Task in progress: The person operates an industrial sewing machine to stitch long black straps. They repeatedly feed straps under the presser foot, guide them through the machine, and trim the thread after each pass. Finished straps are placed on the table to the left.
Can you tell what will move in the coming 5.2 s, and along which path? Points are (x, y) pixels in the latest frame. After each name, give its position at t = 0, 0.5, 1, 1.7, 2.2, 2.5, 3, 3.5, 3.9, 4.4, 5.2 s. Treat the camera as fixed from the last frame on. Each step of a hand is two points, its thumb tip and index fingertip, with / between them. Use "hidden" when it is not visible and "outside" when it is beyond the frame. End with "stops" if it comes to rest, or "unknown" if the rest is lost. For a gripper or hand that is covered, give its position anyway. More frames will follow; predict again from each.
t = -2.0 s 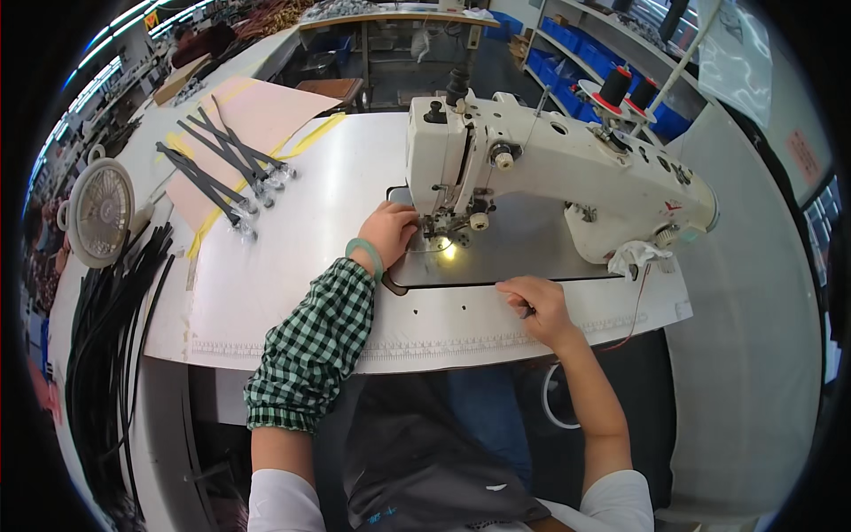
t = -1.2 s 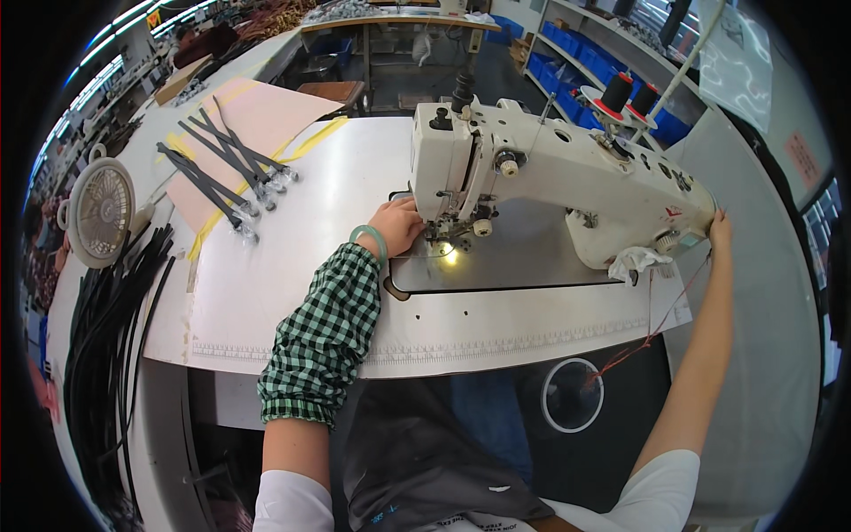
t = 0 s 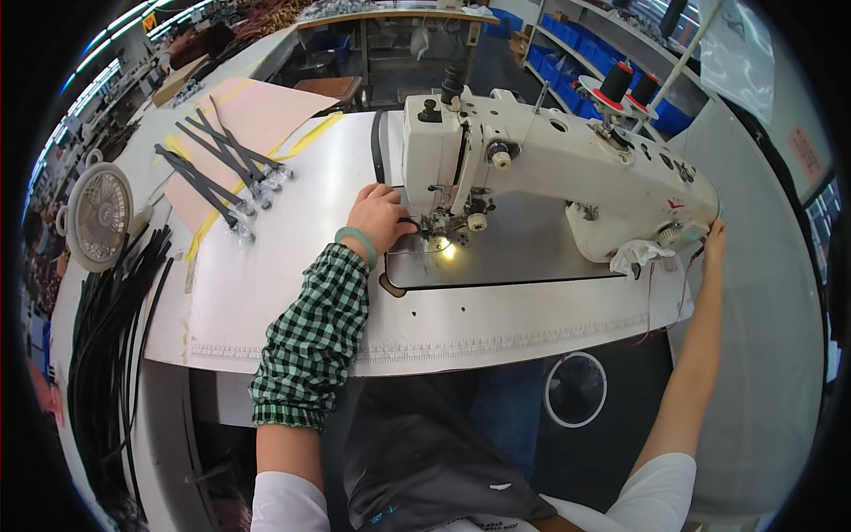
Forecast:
black strap with wrapped clasps: (378, 149) (355, 167) (344, 169) (346, 167) (348, 166) (348, 166) (339, 223) (363, 219) (369, 311) (457, 363) (452, 357)
thread snips on red cord: (697, 253) (694, 257) (702, 245) (706, 249) (708, 252) (701, 253) (689, 254) (624, 280) (512, 316) (463, 327) (464, 339)
left hand: (412, 223)/(408, 212) (419, 239)/(417, 233) (412, 238)/(411, 234) (415, 235)/(414, 232) (417, 231)/(414, 228) (420, 232)/(416, 228) (431, 275)/(431, 274) (438, 270)/(432, 259) (445, 339)/(445, 320) (459, 423)/(461, 414) (449, 405)/(442, 398)
right hand: (718, 216)/(710, 219) (715, 227)/(707, 225) (719, 207)/(713, 212) (715, 223)/(707, 225) (723, 207)/(716, 213) (723, 215)/(718, 221) (714, 228)/(702, 226) (676, 247)/(668, 240) (504, 307)/(503, 301) (449, 323)/(442, 314) (449, 334)/(447, 327)

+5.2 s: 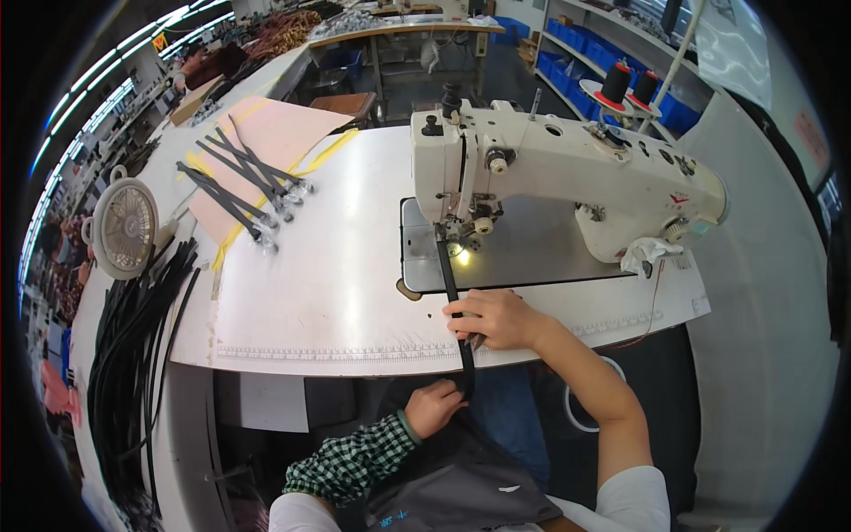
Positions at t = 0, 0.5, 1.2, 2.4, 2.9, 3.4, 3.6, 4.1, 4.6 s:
black strap with wrapped clasps: (467, 359) (462, 350) (454, 287) (449, 282) (447, 272) (447, 267) (446, 266) (446, 266) (445, 257)
thread snips on red cord: (477, 340) (475, 343) (483, 341) (476, 340) (477, 340) (478, 340) (479, 339) (482, 332) (481, 298)
left hand: (465, 406)/(458, 400) (436, 305)/(442, 281) (447, 291)/(449, 264) (439, 291)/(443, 265) (439, 291)/(442, 264) (440, 292)/(443, 264) (440, 294)/(442, 264) (441, 291)/(444, 270) (429, 277)/(444, 266)
right hand: (462, 336)/(460, 329) (466, 335)/(462, 332) (469, 332)/(460, 328) (469, 333)/(460, 326) (470, 331)/(459, 326) (463, 331)/(458, 324) (464, 331)/(457, 323) (482, 322)/(461, 313) (480, 291)/(458, 281)

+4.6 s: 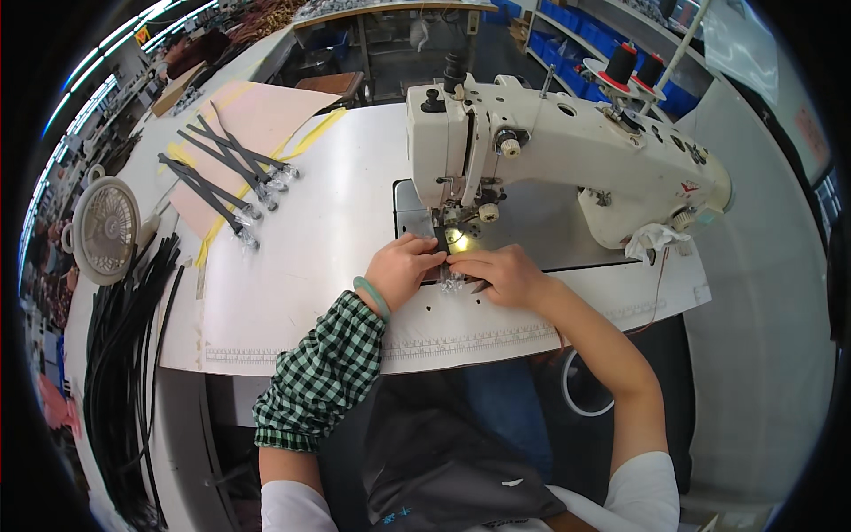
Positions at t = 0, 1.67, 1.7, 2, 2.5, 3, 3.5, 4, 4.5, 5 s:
black strap with wrapped clasps: (441, 242) (439, 228) (437, 227) (435, 225) (434, 223) (438, 223) (434, 224) stops
thread snips on red cord: (480, 286) hidden hidden hidden (709, 237) (715, 235) (721, 232) (707, 238) (718, 229) (710, 226)
left hand: (425, 264)/(441, 253) (435, 247)/(442, 236) (437, 247)/(444, 235) (431, 248)/(439, 237) (433, 248)/(438, 236) (439, 245)/(442, 237) (433, 244)/(440, 235) (434, 245)/(440, 236) (429, 248)/(432, 242) (429, 247)/(434, 239)
right hand: (480, 279)/(456, 268) (732, 202)/(723, 199) (734, 210)/(723, 203) (734, 183)/(731, 189) (728, 196)/(720, 201) (738, 201)/(734, 200) (733, 184)/(726, 193) (731, 200)/(726, 205) (728, 183)/(723, 193) (727, 186)/(722, 192)

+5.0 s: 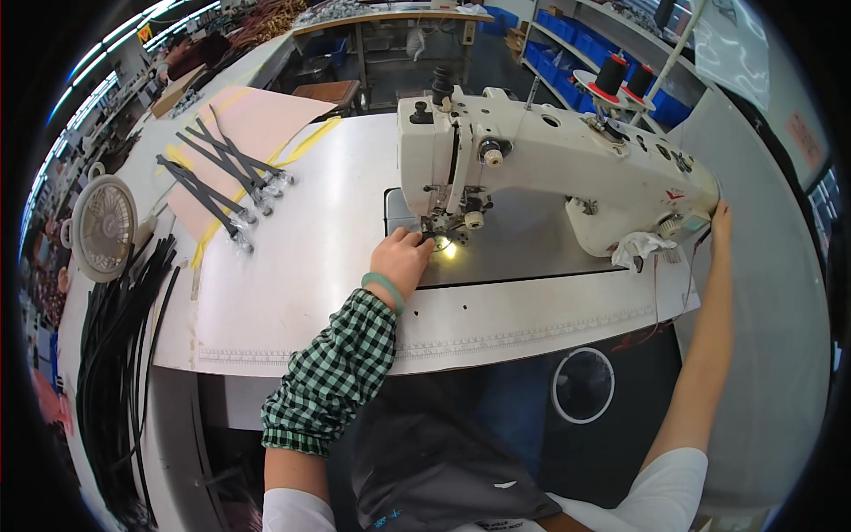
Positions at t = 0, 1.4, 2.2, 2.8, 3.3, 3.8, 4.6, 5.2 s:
black strap with wrapped clasps: (425, 233) (376, 172) (376, 172) (376, 172) hidden hidden hidden hidden
black strap with wrapped clasps: (199, 194) (173, 203) (233, 371) (425, 365) (411, 349) (416, 342) (437, 344) (433, 352)
thread snips on red cord: (703, 237) hidden (440, 397) hidden hidden hidden (706, 250) (694, 243)
sewing machine handwheel: (715, 199) (722, 204) (722, 204) (722, 204) (722, 204) (721, 201) (731, 207) (718, 199)
left hand: (424, 253)/(429, 245) (253, 218)/(262, 205) (417, 321)/(421, 337) (364, 260)/(353, 216) (411, 273)/(419, 244) (414, 265)/(423, 248) (427, 264)/(437, 242) (418, 262)/(432, 243)
right hand: (721, 197)/(716, 203) (729, 236)/(727, 230) (437, 358)/(410, 363) (437, 407)/(434, 411) (624, 292)/(627, 277) (722, 180)/(723, 183) (724, 215)/(718, 216) (721, 208)/(714, 212)

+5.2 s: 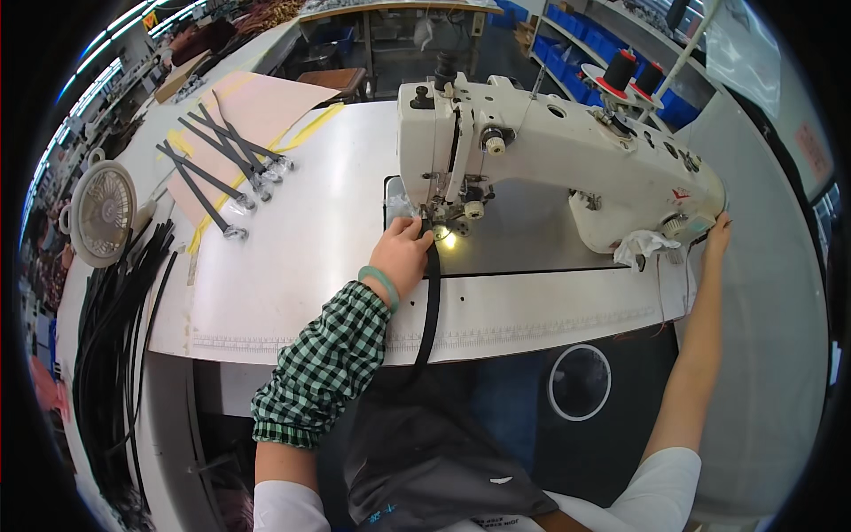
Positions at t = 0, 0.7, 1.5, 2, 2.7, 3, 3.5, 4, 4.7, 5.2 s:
black strap with wrapped clasps: (425, 346) (431, 342) (429, 342) (419, 345) (421, 344) (426, 341) (416, 344) (433, 345) (444, 342) (443, 320)
thread snips on red cord: (697, 243) (692, 251) (687, 259) (702, 250) (721, 236) (720, 236) (717, 235) (660, 260) (465, 327) (469, 317)
left hand: (415, 253)/(430, 233) (417, 248)/(432, 231) (420, 254)/(431, 236) (413, 248)/(429, 233) (413, 245)/(430, 230) (420, 245)/(435, 229) (413, 243)/(425, 232) (420, 255)/(430, 243) (418, 262)/(426, 252) (399, 179)/(397, 162)
right hand: (725, 210)/(718, 213) (722, 229)/(716, 227) (723, 222)/(713, 219) (730, 182)/(730, 182) (729, 183)/(730, 189) (732, 209)/(724, 213) (725, 184)/(727, 188) (724, 227)/(724, 226) (443, 325)/(437, 310) (451, 320)/(443, 299)

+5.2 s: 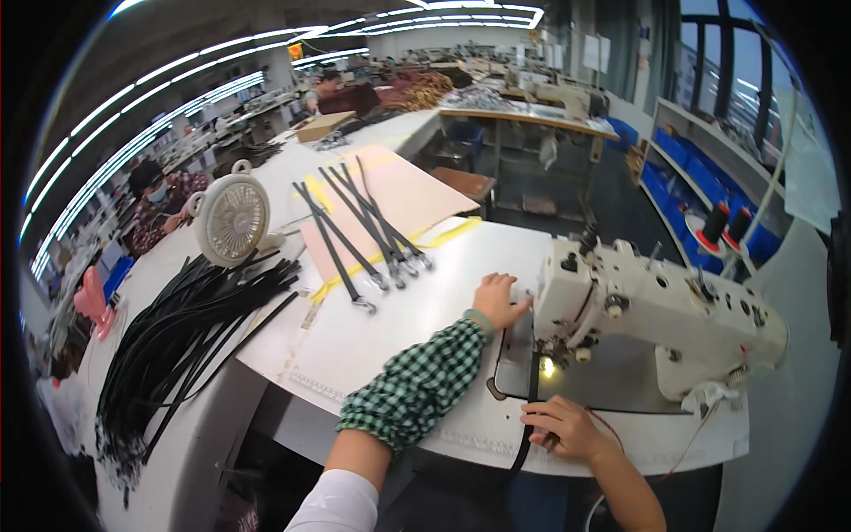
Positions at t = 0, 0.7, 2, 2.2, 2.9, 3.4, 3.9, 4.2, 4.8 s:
black strap with wrapped clasps: hidden (510, 276) (501, 285) (465, 262) (181, 318) hidden hidden hidden hidden
black strap with wrapped clasps: (527, 439) (523, 437) (526, 461) (527, 456) (530, 453) (521, 463) stops
thread snips on red cord: (551, 442) (567, 394) (537, 442) (539, 443) (542, 443) (536, 445) stops
left hand: (519, 305)/(520, 288) (492, 323)/(493, 309) (481, 345)/(485, 333) (423, 310)/(435, 298) (139, 345)/(145, 332) (509, 384)/(521, 374) (524, 396)/(534, 370) stops
right hand: (534, 441)/(534, 423) (562, 393)/(571, 384) (528, 430)/(533, 423) (531, 429)/(532, 422) (532, 432)/(533, 423) (524, 437)/(530, 431) stops

